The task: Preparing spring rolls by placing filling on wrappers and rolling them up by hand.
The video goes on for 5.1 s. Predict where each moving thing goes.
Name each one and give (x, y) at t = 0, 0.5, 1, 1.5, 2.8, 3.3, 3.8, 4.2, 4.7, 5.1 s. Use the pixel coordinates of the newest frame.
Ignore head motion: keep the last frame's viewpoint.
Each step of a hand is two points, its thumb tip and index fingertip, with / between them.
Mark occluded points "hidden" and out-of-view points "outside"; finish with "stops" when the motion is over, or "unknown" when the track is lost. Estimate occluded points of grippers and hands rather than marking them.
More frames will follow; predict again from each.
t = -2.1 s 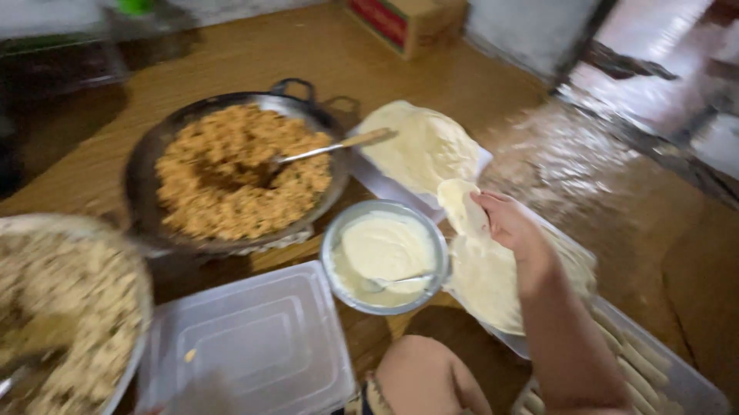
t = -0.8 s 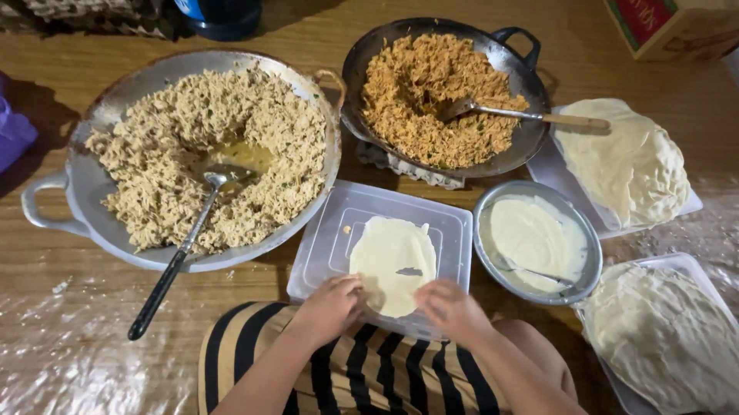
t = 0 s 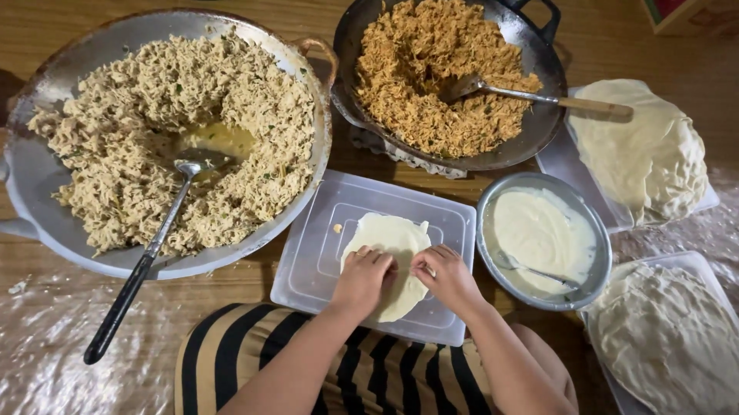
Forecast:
thin spring roll wrapper: (389, 263) (387, 259) (385, 256) (387, 255) (398, 243) (384, 260) (386, 257) stops
pinch of orange shredded filling: hidden hidden hidden hidden hidden (428, 131) (381, 270) (388, 276) stops
left hand: (393, 273)/(390, 270) (388, 291)/(384, 275) (381, 297)/(373, 281) (382, 285)/(383, 261) (378, 255)/(376, 245) (354, 238)/(356, 223) (367, 260)/(366, 256) (378, 264)/(370, 258) (367, 241)/(367, 231) (361, 237)/(361, 231)
right hand: (416, 271)/(416, 267) (421, 274)/(405, 266) (426, 276)/(417, 264) (435, 251)/(414, 231) (379, 82)/(379, 74) (430, 127)/(427, 119) (390, 267)/(383, 260) (389, 277)/(382, 260) (446, 140)/(441, 135) (426, 142)/(428, 140)

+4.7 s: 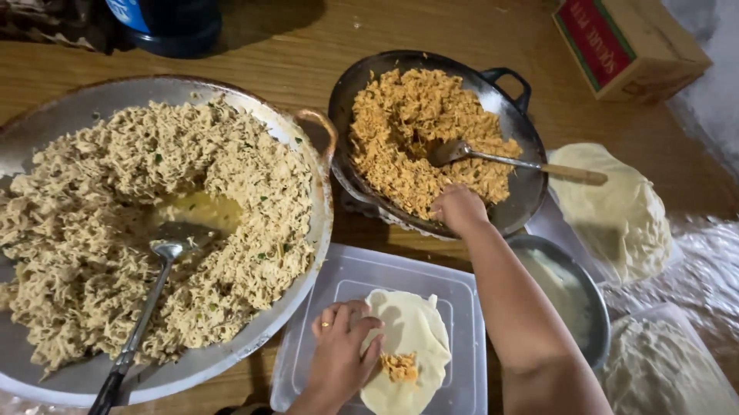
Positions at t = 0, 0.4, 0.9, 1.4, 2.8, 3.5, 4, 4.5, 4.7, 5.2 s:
thin spring roll wrapper: (406, 349) (401, 349) (402, 351) (404, 355) (404, 355) (399, 348) (401, 334) (399, 332) (400, 333) (404, 336)
small metal spoon: (541, 342) (541, 342) (541, 342) (538, 340) (478, 354) (524, 363) (558, 369) stops
left hand: (381, 341)/(380, 329) (373, 336)/(371, 326) (383, 356)/(381, 347) (379, 339)/(379, 326) (365, 340)/(367, 327) (373, 411)/(367, 404) (377, 365)/(372, 362) (370, 363)/(370, 358) (353, 378)/(356, 368) (381, 388)/(382, 377)
right hand: (445, 217)/(440, 212) (437, 229)/(436, 224) (439, 363)/(437, 355) (561, 354)/(556, 354) (506, 387)/(496, 370) (534, 366)/(540, 356) (429, 374)/(426, 368) (385, 383)/(387, 358) (388, 382)/(384, 362) (438, 392)/(438, 378)

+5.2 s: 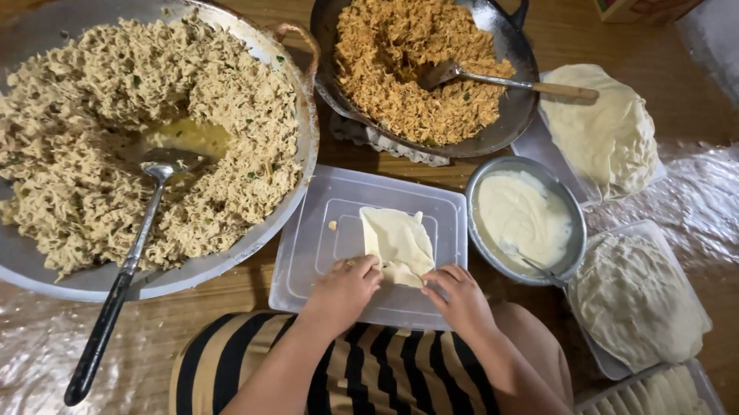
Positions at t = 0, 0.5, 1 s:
left hand: (372, 285)/(373, 277) (383, 281)/(380, 258) (377, 294)/(379, 269)
right hand: (426, 291)/(426, 279) (408, 284)/(408, 281) (392, 290)/(395, 259)

